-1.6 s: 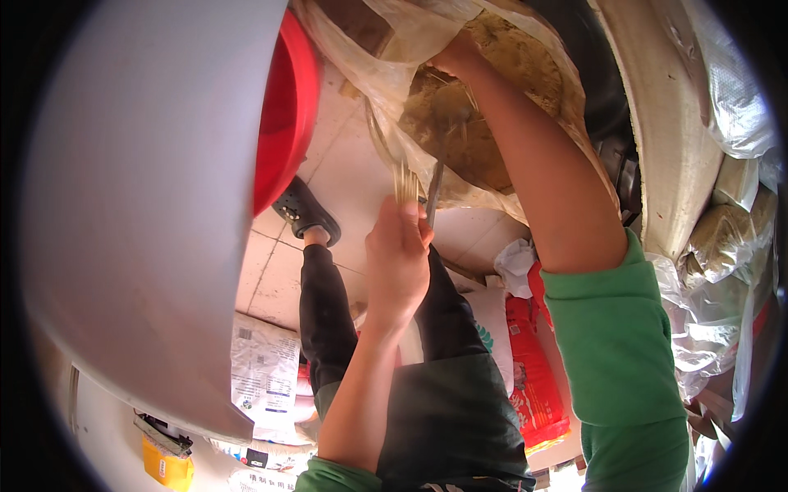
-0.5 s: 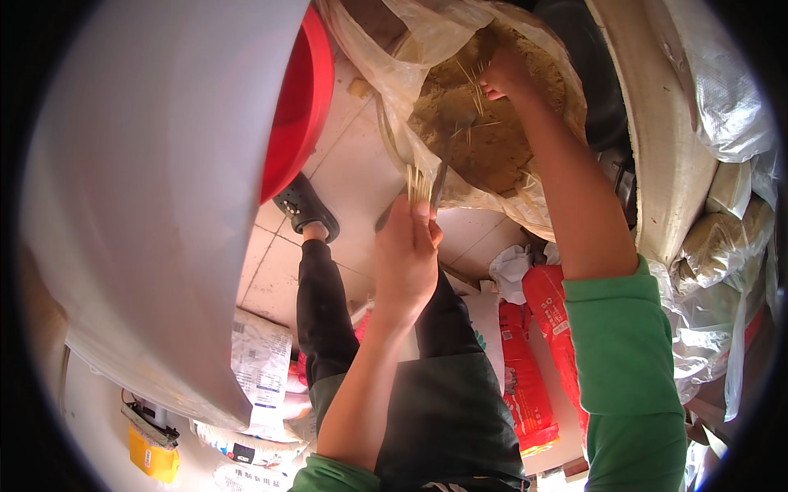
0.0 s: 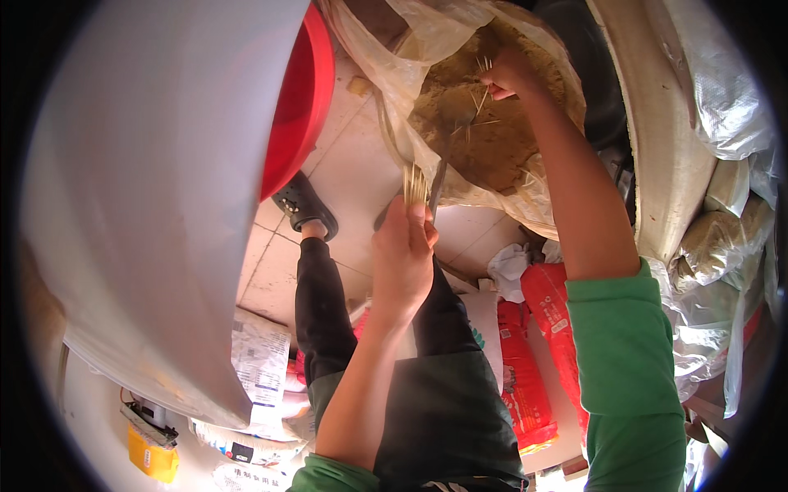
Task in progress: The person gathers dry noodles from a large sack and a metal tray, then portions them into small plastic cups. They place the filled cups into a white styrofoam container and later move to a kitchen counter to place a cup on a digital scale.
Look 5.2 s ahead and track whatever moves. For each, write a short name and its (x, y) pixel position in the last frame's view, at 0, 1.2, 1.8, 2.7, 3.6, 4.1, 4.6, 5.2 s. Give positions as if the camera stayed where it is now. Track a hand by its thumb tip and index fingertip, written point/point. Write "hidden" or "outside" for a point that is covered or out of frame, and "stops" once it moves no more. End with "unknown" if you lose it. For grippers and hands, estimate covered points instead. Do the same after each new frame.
bundle of short dry noodle sticks: (415, 186) (411, 186) (408, 186) (405, 186) (409, 186) (403, 193) (423, 155) (492, 160)
left hand: (416, 201)/(425, 222) (412, 208)/(422, 225) (409, 208)/(419, 226) (405, 200)/(415, 224) (407, 205)/(418, 225) (403, 209)/(413, 231) (422, 167)/(435, 184) (482, 179)/(489, 154)
right hand: (479, 80)/(486, 79) (462, 109)/(478, 107) (462, 126)/(468, 125) (500, 128)/(507, 126) (492, 93)/(487, 91) (472, 99)/(470, 97) (480, 146)/(475, 142) (501, 162)/(490, 153)

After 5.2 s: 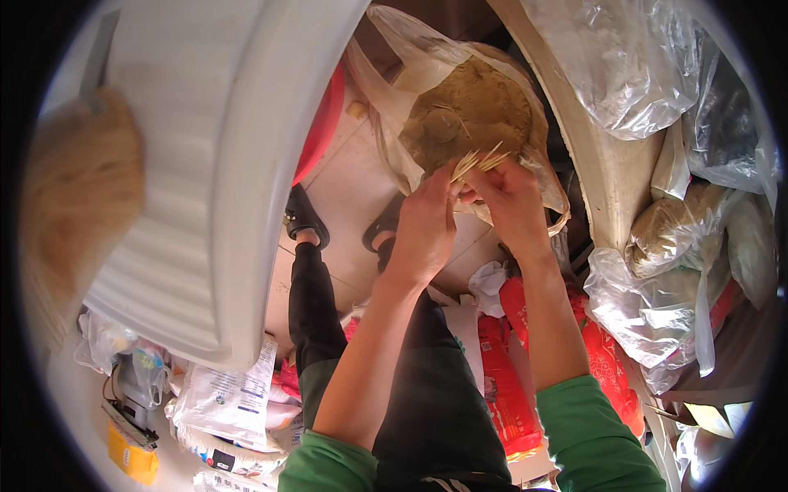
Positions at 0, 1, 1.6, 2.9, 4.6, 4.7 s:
bundle of short dry noodle sticks: (463, 169) (436, 181) (414, 190) (402, 190) (637, 317) (668, 345)
left hand: (455, 182)/(461, 163) (435, 196)/(437, 213) (416, 200)/(419, 217) (406, 203)/(407, 221) (621, 367)/(606, 345) (645, 397)/(638, 369)
right hand: (470, 169)/(462, 163) (489, 132)/(470, 135) (480, 137)/(483, 126) (454, 91)/(456, 102) (629, 338)/(610, 301) (647, 367)/(633, 332)

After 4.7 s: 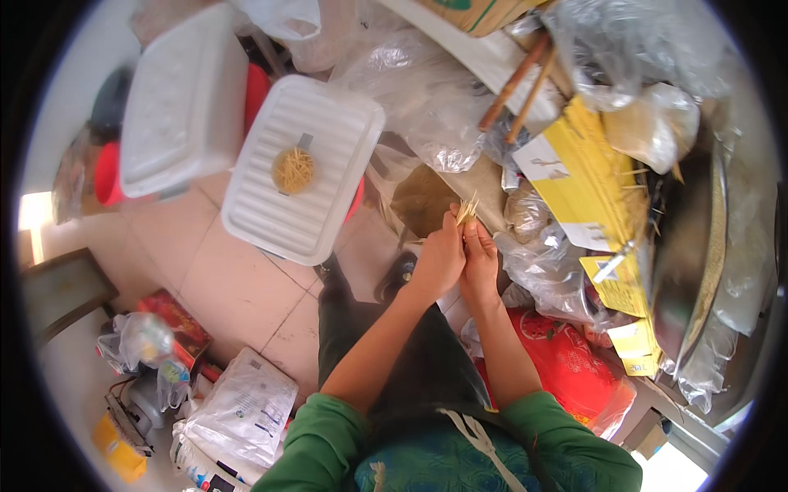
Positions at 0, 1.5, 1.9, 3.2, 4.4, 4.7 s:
bundle of short dry noodle sticks: (467, 212) (751, 262) (726, 265) (738, 261) (328, 164) hidden
left hand: (464, 229)/(460, 224) (735, 268)/(724, 277) (723, 274)/(716, 285) (732, 280)/(736, 265) (270, 222)/(280, 213) (262, 248)/(270, 242)
right hand: (469, 226)/(455, 216) (712, 291)/(723, 276) (735, 275)/(722, 252) (724, 258)/(719, 234) (342, 175)/(344, 176) (332, 175)/(331, 172)

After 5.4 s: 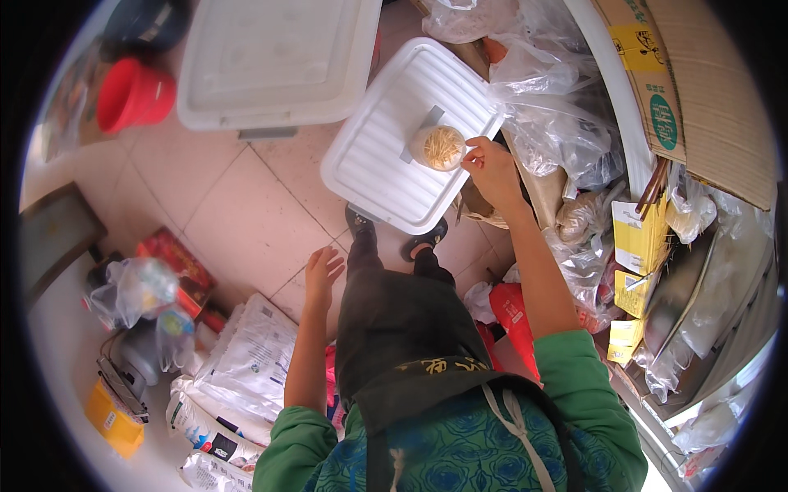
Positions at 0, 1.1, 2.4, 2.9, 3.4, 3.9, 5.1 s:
clear plastic cup of noodle sticks: (440, 148) (440, 148) (453, 192) (549, 287) (604, 279) (612, 256) (620, 263)
left hand: (326, 249)/(330, 247) (349, 156)/(370, 136) (424, 161)/(442, 157) (525, 313)/(553, 248) (582, 295)/(610, 253) (599, 274)/(613, 230) (608, 285)/(624, 242)
right hand: (464, 162)/(467, 141) (436, 186)/(478, 147) (431, 215)/(478, 172) (521, 305)/(563, 278) (644, 289)/(650, 289) (650, 259)/(641, 267) (641, 261)/(641, 265)

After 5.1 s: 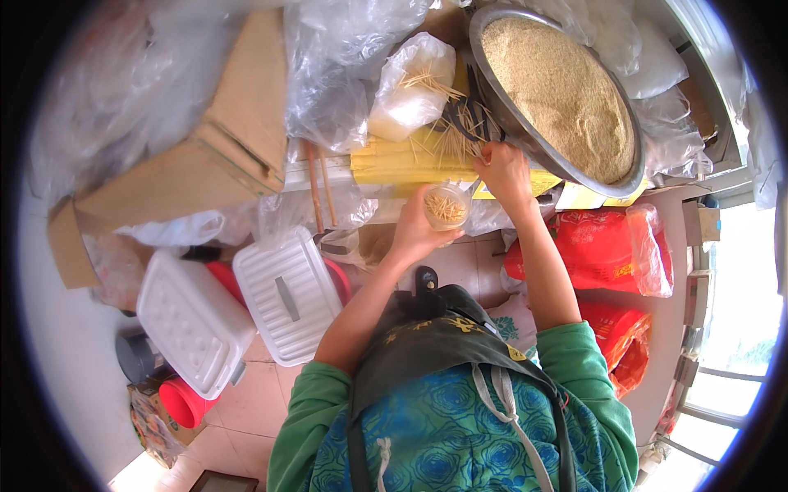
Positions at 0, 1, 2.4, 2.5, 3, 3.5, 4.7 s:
clear plastic cup of noodle sticks: (445, 208) (450, 206) (429, 212) (427, 212) (426, 208) (426, 217) (447, 204)
left hand: (462, 232)/(435, 184) (471, 233)/(441, 184) (441, 237)/(416, 193) (441, 236)/(414, 193) (443, 235)/(414, 187) (438, 240)/(412, 198) (459, 228)/(433, 183)
right hand: (479, 158)/(487, 158) (463, 160)/(483, 148) (424, 79)/(467, 76) (400, 76)/(446, 67) (481, 111)/(481, 104) (497, 131)/(492, 123) (434, 141)/(471, 140)

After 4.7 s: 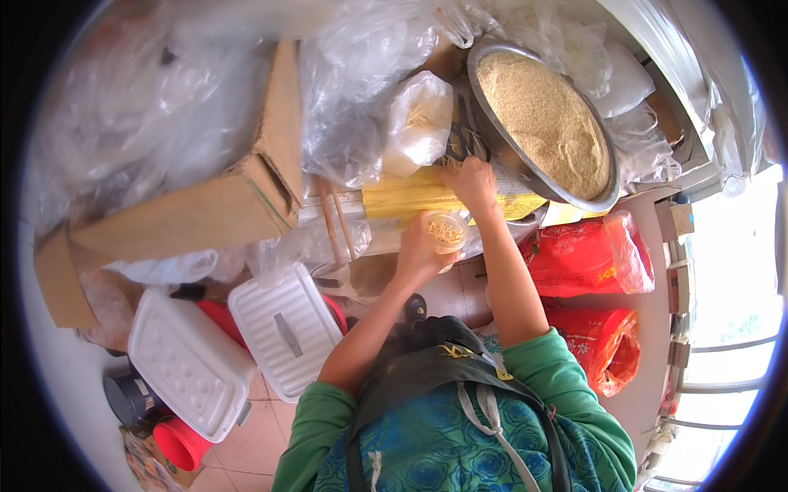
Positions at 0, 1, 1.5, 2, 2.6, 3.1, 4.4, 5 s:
clear plastic cup of noodle sticks: (446, 231) (467, 235) (461, 235) (458, 231) (451, 236) (430, 292) (446, 250) (444, 225)
loose bunch of dry noodle sticks: (454, 170) (458, 182) (454, 209) (456, 227) hidden hidden hidden hidden
left hand: (461, 253)/(433, 213) (487, 237)/(457, 204) (476, 248)/(454, 203) (468, 253)/(450, 207) (463, 259)/(435, 217) (441, 310)/(412, 270) (461, 271)/(429, 229) (465, 246)/(425, 208)
right hand: (432, 174)/(464, 170) (465, 202)/(471, 202) (459, 198)/(462, 193) (457, 215)/(461, 210) (457, 175)/(464, 173) (470, 268)/(475, 274) (436, 145)/(436, 136) (456, 197)/(461, 189)

